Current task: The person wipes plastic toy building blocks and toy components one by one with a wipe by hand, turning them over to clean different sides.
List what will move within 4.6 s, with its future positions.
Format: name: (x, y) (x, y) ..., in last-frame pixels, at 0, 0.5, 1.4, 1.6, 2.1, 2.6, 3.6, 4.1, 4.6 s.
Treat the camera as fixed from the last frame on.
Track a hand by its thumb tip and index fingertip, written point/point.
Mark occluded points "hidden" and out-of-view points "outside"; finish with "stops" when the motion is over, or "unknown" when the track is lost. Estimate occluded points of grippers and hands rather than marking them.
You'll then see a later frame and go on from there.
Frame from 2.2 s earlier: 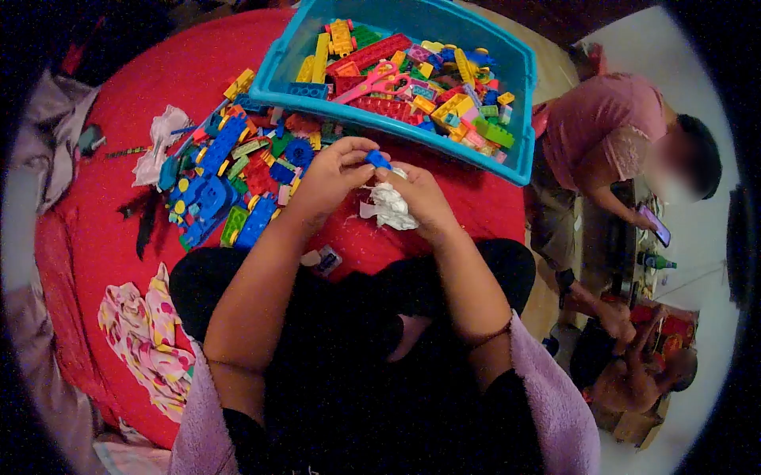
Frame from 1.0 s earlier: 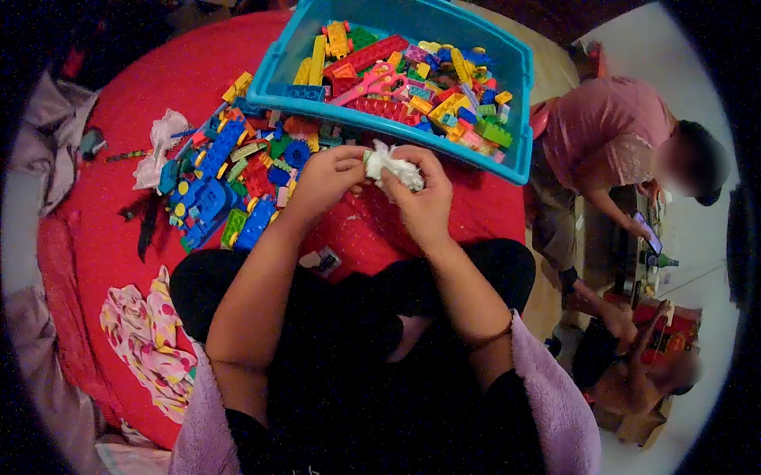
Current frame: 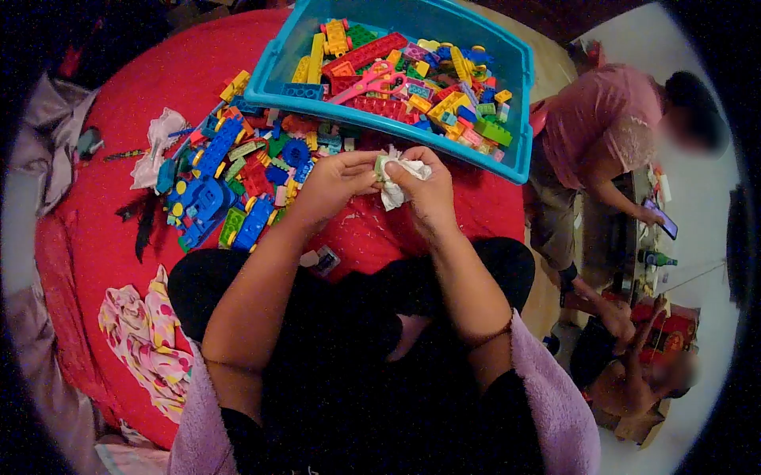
crumpled white wipe: (401, 178) (401, 179) (405, 177) (407, 177) (423, 179) (456, 145) (396, 178) (398, 176) (402, 160)
light green block: (379, 167) (380, 167) (379, 167) (381, 164) (399, 165) hidden hidden hidden hidden
round blue gear piece: (295, 152) (295, 152) (295, 152) (295, 152) (295, 152) (298, 150) (372, 175) (374, 176) (357, 151)
left hand: (377, 176)/(382, 156) (378, 174)/(384, 158) (375, 172)/(382, 156) (374, 170)/(381, 154) (366, 179)/(366, 162) (317, 175)/(309, 143) (376, 155)/(387, 153) (373, 151)/(391, 153) (349, 137)/(360, 130)
right hand: (387, 166)/(398, 161) (383, 170)/(396, 164) (387, 172)/(399, 166) (389, 167)/(399, 162) (412, 161)/(411, 152) (452, 148)/(468, 130) (395, 181)/(389, 160) (398, 179)/(399, 172) (403, 173)/(403, 154)

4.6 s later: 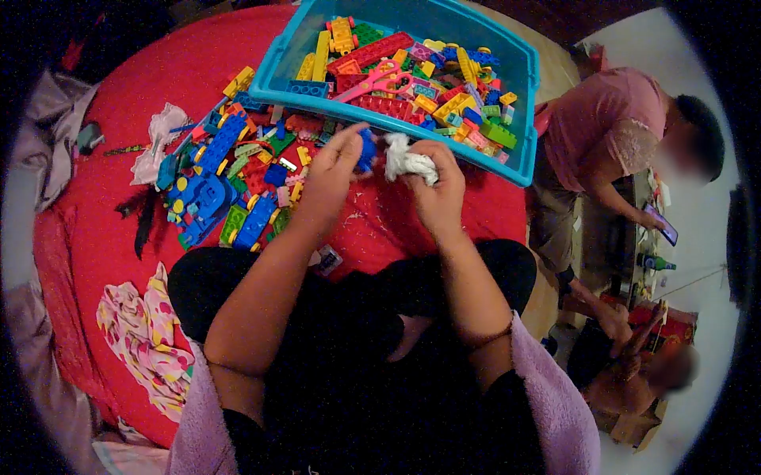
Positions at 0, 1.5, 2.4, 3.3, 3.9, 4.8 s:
crumpled white wipe: (408, 160) (389, 157) (400, 151) (391, 161) (416, 174) (412, 163)
round blue gear piece: (365, 151) (377, 162) (387, 173) (378, 160) (380, 155) (439, 113)
left hand: (356, 136)/(367, 130) (371, 146)/(386, 143) (380, 159)/(393, 139) (370, 146)/(376, 150) (362, 134)/(374, 139) (351, 189)/(346, 170)
right hand: (409, 174)/(409, 154) (398, 177)/(392, 163) (406, 172)/(404, 160) (392, 175)/(393, 165) (416, 157)/(422, 152) (414, 155)/(419, 145)

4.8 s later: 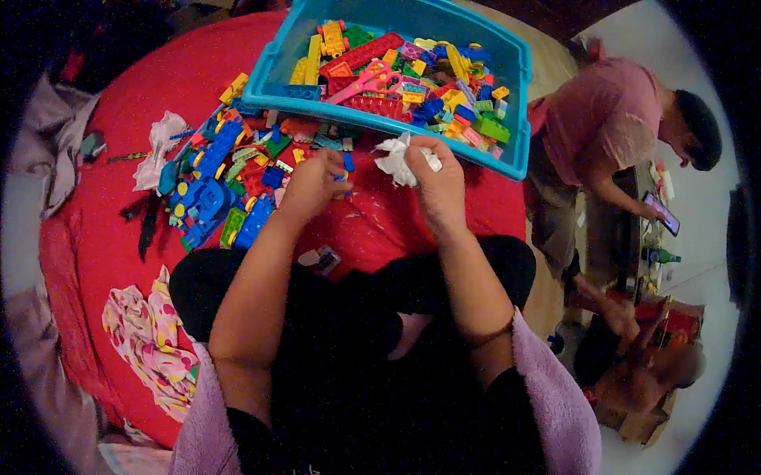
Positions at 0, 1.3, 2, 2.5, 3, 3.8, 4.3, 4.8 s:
crumpled white wipe: (402, 160) (369, 174) (395, 169) (390, 172) (377, 195) (425, 159) (387, 174) (383, 173)
small blue block: (340, 177) (365, 155) (369, 158) (367, 157) (364, 157) hidden hidden hidden
curved yellow toy piece: hidden hidden hidden hidden (340, 191) (349, 184) (372, 156) (372, 164)
left hand: (346, 188)/(340, 170) (362, 162)/(368, 146) (365, 156)/(371, 140) (364, 157)/(368, 141) (360, 153)/(364, 140) (346, 193)/(341, 171) (377, 175)/(383, 150) (375, 167)/(382, 145)
right hand: (404, 153)/(409, 143) (378, 178)/(376, 166) (389, 169)/(388, 162) (391, 166)/(392, 159) (372, 172)/(371, 168) (437, 139)/(427, 134) (386, 167)/(393, 160) (386, 169)/(392, 160)

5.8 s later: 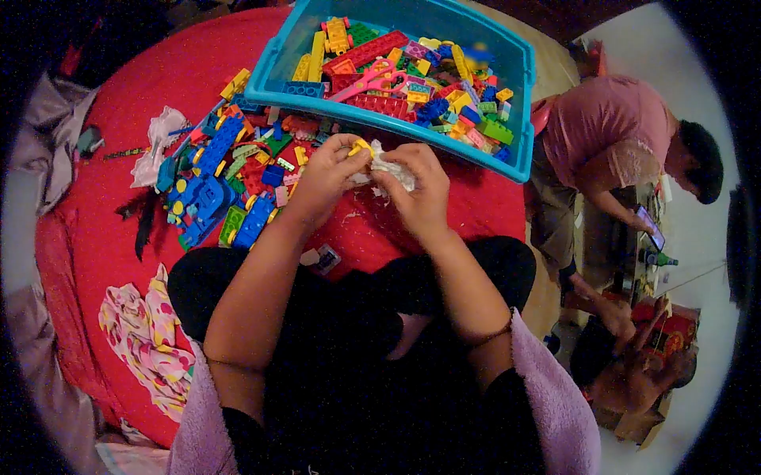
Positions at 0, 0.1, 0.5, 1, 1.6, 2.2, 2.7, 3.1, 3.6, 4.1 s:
crumpled white wipe: (390, 170) (392, 172) (397, 172) (389, 204) (434, 160) (377, 170) (387, 176) (399, 180) (408, 175) (400, 179)
curved yellow toy piece: (359, 147) (364, 148) (368, 153) (378, 169) (456, 94) hidden hidden hidden hidden hidden
left hand: (365, 152)/(362, 139) (369, 155)/(366, 141) (372, 165)/(375, 144) (373, 161)/(379, 149) (314, 192)/(309, 188) (379, 188)/(379, 160) (376, 184)/(374, 154) (377, 182)/(380, 149) stops
right hand: (377, 176)/(387, 160) (381, 172)/(390, 157) (400, 159)/(405, 155) (376, 186)/(376, 177) (445, 139)/(430, 129) (383, 171)/(388, 163) (385, 172)/(386, 162) (384, 173)/(392, 163) (403, 164)/(404, 153) (398, 168)/(394, 158)

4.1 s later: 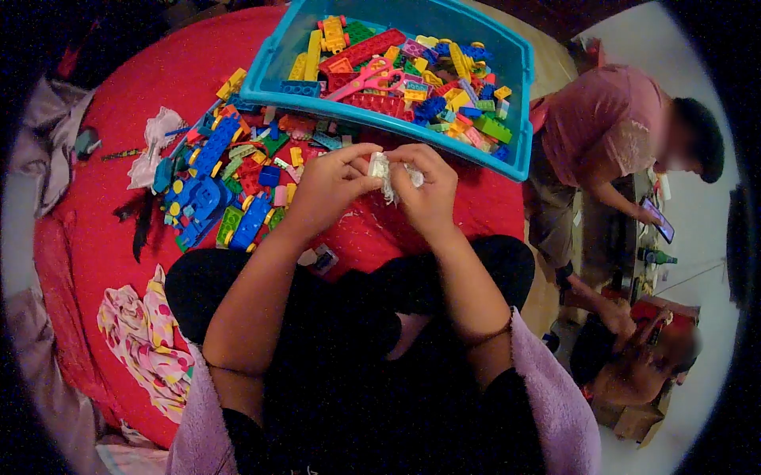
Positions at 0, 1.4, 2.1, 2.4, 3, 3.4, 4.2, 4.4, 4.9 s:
crumpled white wipe: (397, 178) (388, 196) (406, 173) (392, 176) (393, 178) (389, 185) (377, 170) (390, 180) (391, 179)
small blue block: hidden hidden (326, 184) (351, 159) (370, 164) (370, 164) (373, 157) (369, 153) (369, 163)
left hand: (377, 185)/(378, 153) (372, 188)/(377, 149) (314, 190)/(316, 174) (354, 174)/(354, 154) (370, 174)/(373, 152) (367, 172)/(371, 153) (357, 170)/(368, 150) (360, 167)/(369, 145) (367, 171)/(373, 152)
right hand: (395, 167)/(391, 157) (373, 173)/(371, 172) (408, 154)/(402, 139) (385, 165)/(386, 159) (385, 166)/(390, 161) (383, 174)/(387, 169) (369, 186)/(367, 174) (390, 170)/(390, 160) (389, 168)/(391, 157)

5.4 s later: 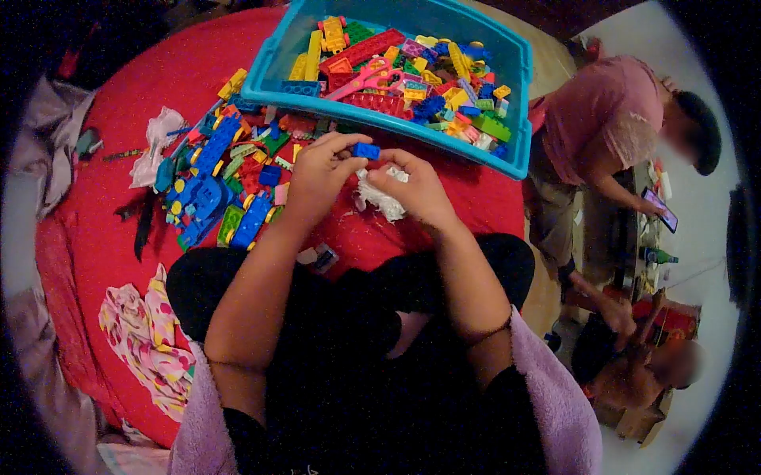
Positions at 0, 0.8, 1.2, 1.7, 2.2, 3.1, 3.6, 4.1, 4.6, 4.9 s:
crumpled white wipe: (382, 195) (406, 180) (386, 172) (394, 174) (397, 176) (381, 177) (379, 181) (398, 171) (397, 192) (432, 156)
small yellow block: hidden hidden (350, 168) (378, 153) (376, 156) (373, 152) (372, 150) (380, 172) (386, 159) (458, 118)
small cream block: hidden hidden (341, 175) (365, 167) (363, 163) (361, 162) (360, 161) (371, 171) (367, 167) (375, 167)
left hand: (361, 164)/(364, 143) (292, 187)/(289, 176) (352, 186)/(348, 158) (380, 178)/(381, 142) (366, 177)/(379, 142) (362, 184)/(378, 151) (367, 169)/(371, 138) (374, 182)/(384, 148) (377, 180)/(387, 142) (378, 176)/(375, 135)
right hand: (371, 176)/(373, 167) (417, 143)/(389, 142) (391, 152)/(382, 147) (394, 162)/(393, 153) (388, 161)/(402, 154) (384, 171)/(392, 164) (383, 174)/(389, 167) (393, 157)/(402, 152) (381, 165)/(382, 160) (445, 129)/(435, 123)

